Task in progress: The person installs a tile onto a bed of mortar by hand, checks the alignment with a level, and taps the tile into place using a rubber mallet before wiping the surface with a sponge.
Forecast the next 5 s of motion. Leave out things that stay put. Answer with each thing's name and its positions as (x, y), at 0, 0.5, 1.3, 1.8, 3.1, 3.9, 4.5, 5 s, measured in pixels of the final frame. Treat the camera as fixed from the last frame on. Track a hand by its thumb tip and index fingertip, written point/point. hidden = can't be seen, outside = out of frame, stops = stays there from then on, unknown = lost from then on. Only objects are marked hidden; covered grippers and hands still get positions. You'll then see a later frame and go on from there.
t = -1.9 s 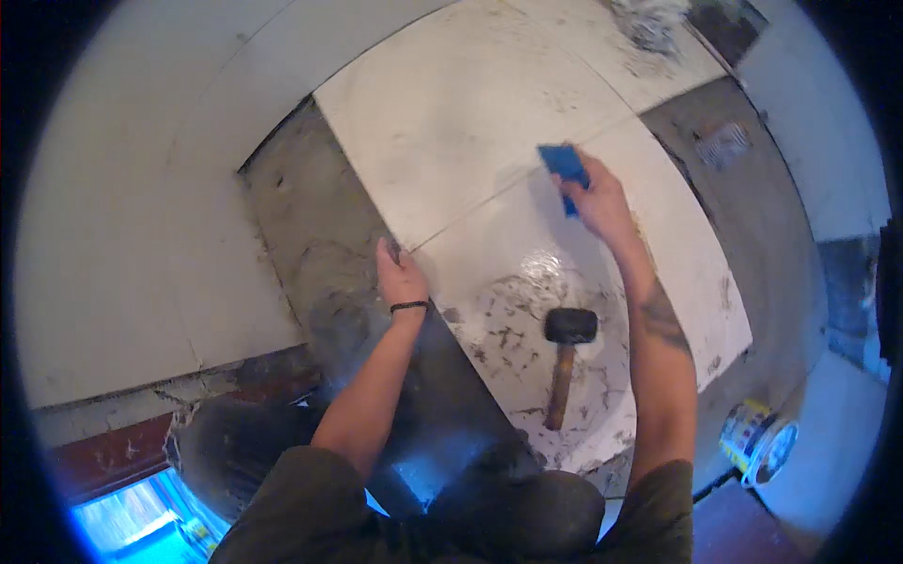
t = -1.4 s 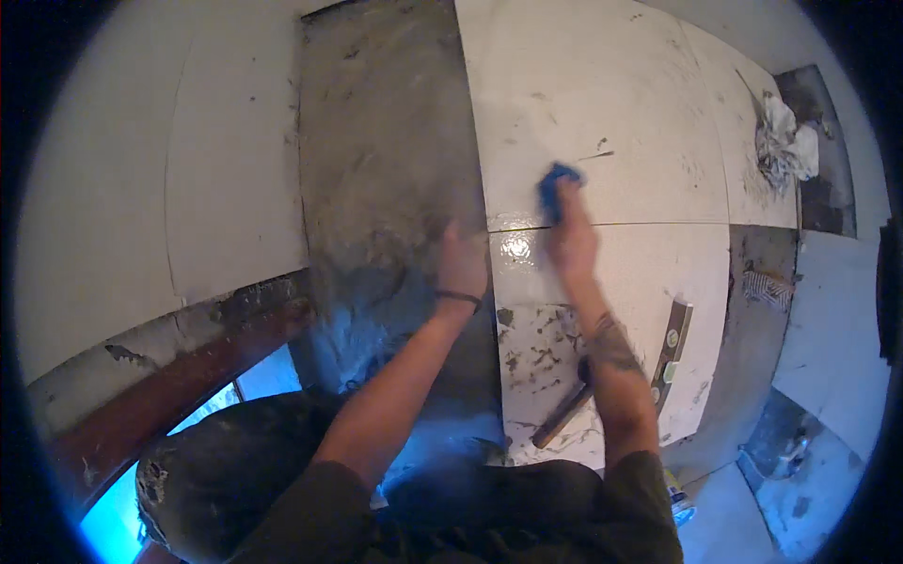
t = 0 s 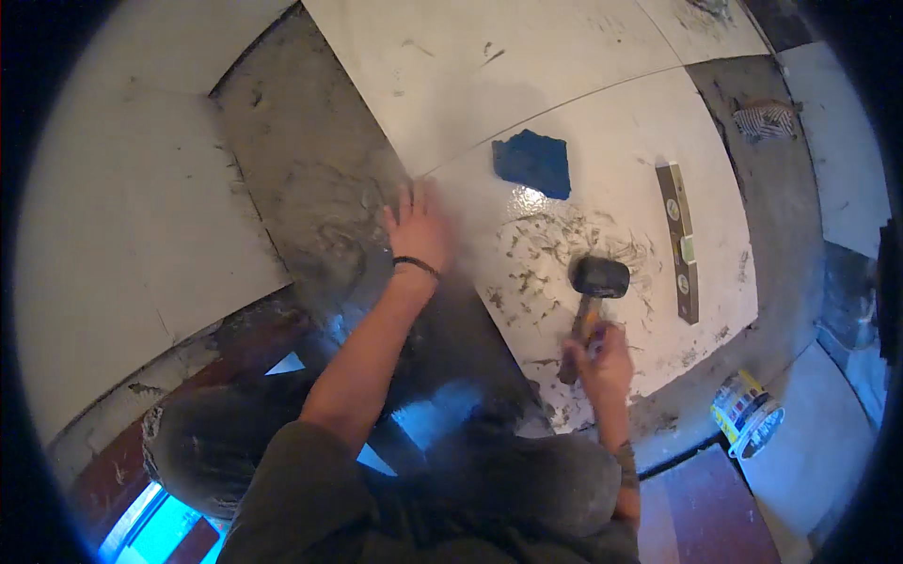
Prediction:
rubber mallet with wooden handle: (593, 303) (540, 250) (515, 249) (573, 273) (616, 294) (621, 310) (625, 319) (625, 319)
left hand: (456, 218)/(428, 181) (457, 229)/(433, 189) (458, 232)/(434, 193) (471, 235)/(444, 191) (463, 214)/(435, 172) (467, 131)/(434, 88) (367, 138)/(414, 77) (313, 204)/(334, 141)
right hand: (585, 341)/(606, 329) (539, 295)/(536, 285) (502, 279)/(514, 265) (557, 308)/(560, 300) (569, 323)/(586, 322) (572, 337)/(594, 331) (643, 357)/(670, 351) (689, 309)/(719, 297)

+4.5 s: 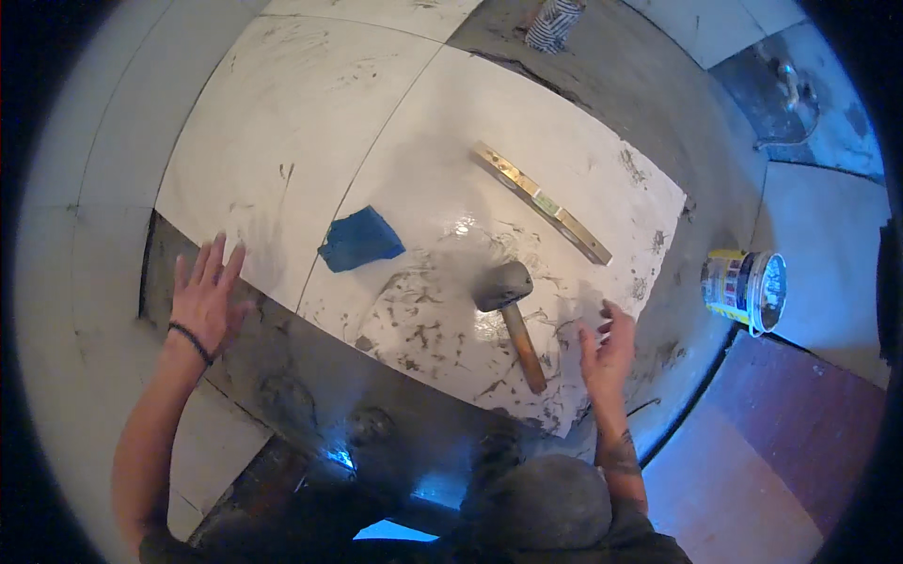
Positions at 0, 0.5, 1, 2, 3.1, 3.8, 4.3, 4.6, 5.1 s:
blue sponge: (360, 240) (360, 240) (360, 240) (360, 240) (360, 240) (562, 118) (669, 199) (624, 290) (781, 282)
gold spirit level: (543, 203) (538, 194) (539, 185) stops
left hand: (238, 308)/(236, 245) (241, 373)/(225, 319) (222, 381)/(206, 335) (219, 400)/(204, 369) (227, 373)/(211, 345) (444, 274)/(446, 231) (432, 274)/(437, 232) (427, 269)/(434, 226) (395, 250)/(400, 204)
right hand: (580, 326)/(604, 302) (603, 248)/(625, 213) (605, 273)/(634, 239) (761, 278)/(748, 275) (452, 266)/(443, 236) (583, 140)/(572, 114) (682, 216)/(680, 192) (634, 306)/(627, 283) (769, 291)/(782, 284)

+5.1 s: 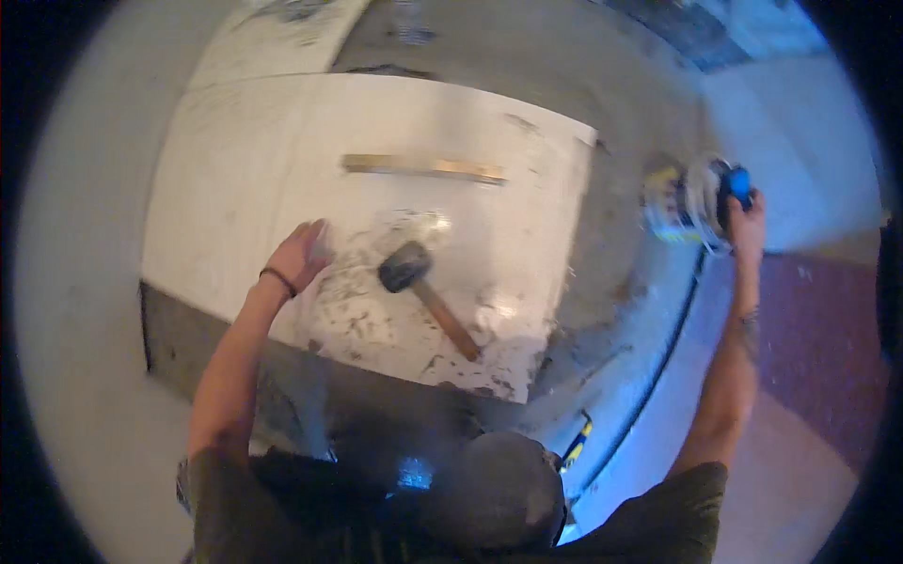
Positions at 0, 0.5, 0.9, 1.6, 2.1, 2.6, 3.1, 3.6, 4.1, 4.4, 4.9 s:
blue sponge: (736, 188) hidden hidden (499, 229) (497, 261) stops
gold spirit level: (423, 168) (423, 168) (423, 168) (423, 168) (410, 164) (378, 150) (334, 184) (315, 182) stops
left hand: (323, 260)/(318, 220) (220, 374)/(210, 347) (214, 380)/(204, 361) (305, 341)/(316, 305) (244, 374)/(238, 351) (225, 397)/(216, 380) (229, 395)/(221, 379) (220, 406)/(212, 388) (205, 405)/(198, 393) (208, 417)/(202, 404) (214, 428)/(206, 413)
right hand: (724, 201)/(739, 190) (700, 184)/(684, 186) (709, 179)/(699, 178) (492, 246)/(487, 196) (457, 186)/(452, 156) (367, 163)/(392, 146) (319, 184)/(348, 167) (457, 229)/(464, 220) (488, 273)/(494, 256) (480, 272)/(486, 253) (470, 276)/(477, 256)

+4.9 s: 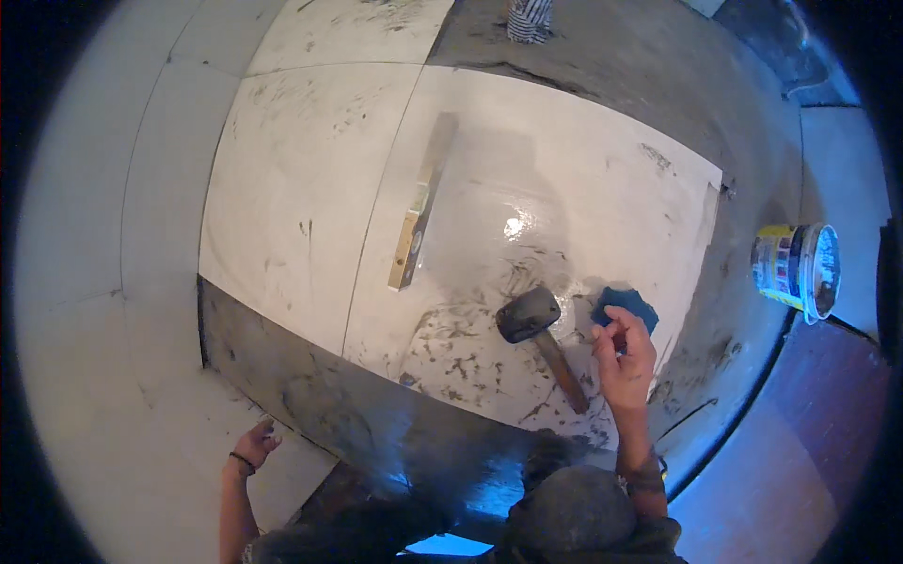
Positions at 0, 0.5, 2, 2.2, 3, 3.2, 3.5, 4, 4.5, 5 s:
rubber mallet with wooden handle: (542, 337) (542, 337) (542, 337) (542, 337) (539, 317) (513, 226) (547, 176) (823, 278) hidden hidden
gold spirit level: (422, 200) (422, 200) (344, 183) stops
left hand: (277, 440)/(268, 421) (270, 436)/(261, 417) (290, 442)/(281, 425) (300, 441)/(294, 420) (319, 407)/(307, 377) (314, 430)/(300, 404) (305, 435)/(296, 411) (260, 404)/(254, 389) (279, 462)/(263, 445) (293, 467)/(279, 454)
right hand: (597, 332)/(607, 312) (592, 335)/(601, 319) (366, 178)/(351, 165) (550, 258)/(535, 222) (547, 342)/(554, 303) (533, 254)/(530, 217) (576, 211)/(577, 171) (814, 274)/(817, 279) (799, 272)/(802, 259) (797, 261)/(799, 240)

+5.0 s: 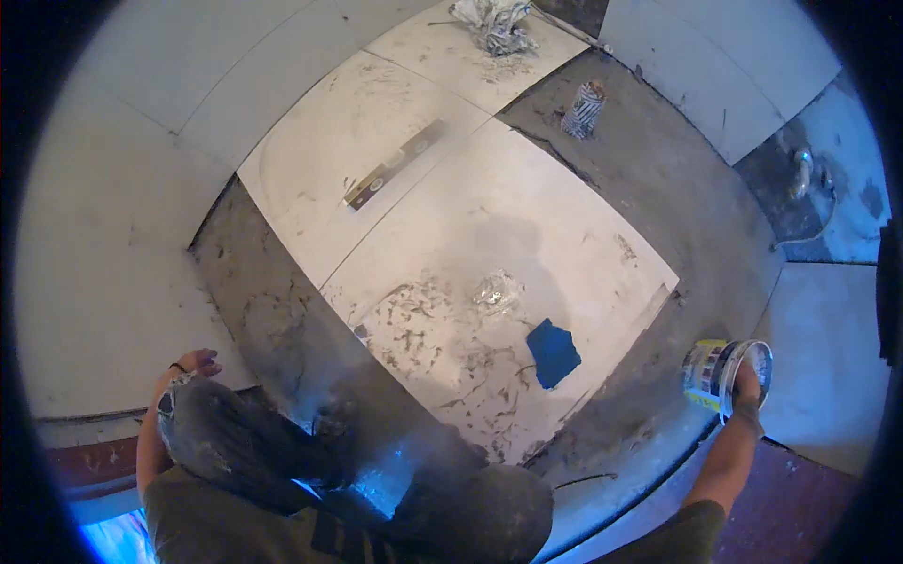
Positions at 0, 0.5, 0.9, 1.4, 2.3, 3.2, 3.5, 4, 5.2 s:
blue sponge: (553, 352) (553, 352) (553, 352) (553, 352) (553, 352) (672, 281) (597, 352) (627, 367) hidden
rubber mallet with wooden handle: hidden hidden (765, 339) (320, 219) (306, 202) stops
left hand: (218, 369)/(211, 354) (227, 358)/(222, 341) (245, 340)/(242, 326) (284, 316)/(284, 299) (325, 323)/(342, 299) (458, 283)/(473, 246) (457, 278)/(472, 241) (457, 272)/(473, 236) (257, 303)/(261, 275)
right hand: (732, 384)/(740, 369) (750, 383)/(760, 362) (754, 349)/(772, 311) (314, 217)/(327, 183) (441, 315)/(447, 298) (669, 299)/(673, 274) (601, 378)/(603, 350) (619, 389)/(633, 359) (740, 382)/(747, 381)

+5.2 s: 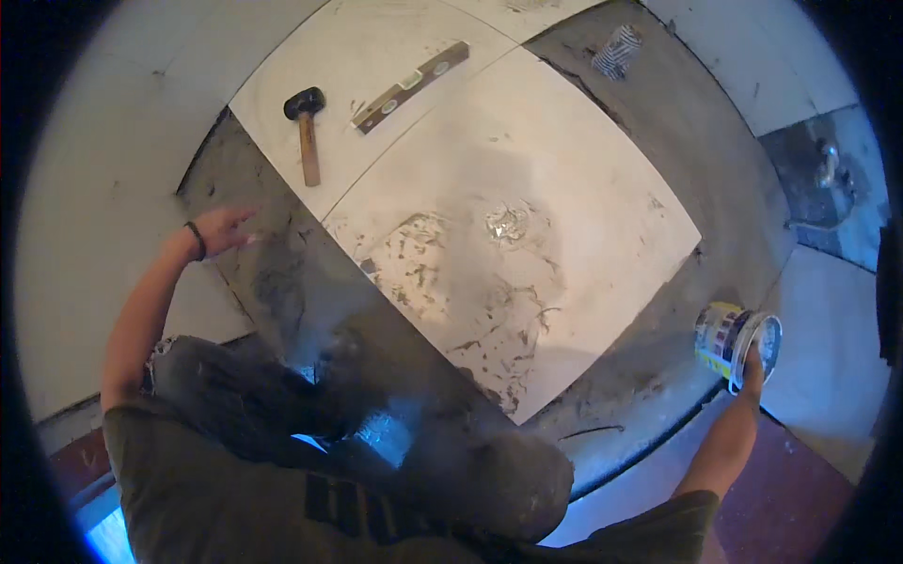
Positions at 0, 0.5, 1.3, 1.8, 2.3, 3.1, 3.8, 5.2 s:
blue sponge: hidden hidden (461, 124) (378, 160) (339, 203) (388, 302) (761, 374) (653, 207)
left hand: (253, 242)/(256, 210) (257, 229)/(252, 205) (316, 287)/(316, 273) (284, 255)/(287, 249) (330, 321)/(329, 311) (332, 240)/(340, 213) (334, 223)/(338, 209) (382, 283)/(370, 235)
right hand: (744, 351)/(750, 351) (751, 336)/(754, 340) (471, 137)/(481, 121) (383, 152)/(388, 138) (346, 195)/(346, 180) (417, 314)/(405, 310) (761, 383)/(769, 380) (651, 221)/(661, 189)

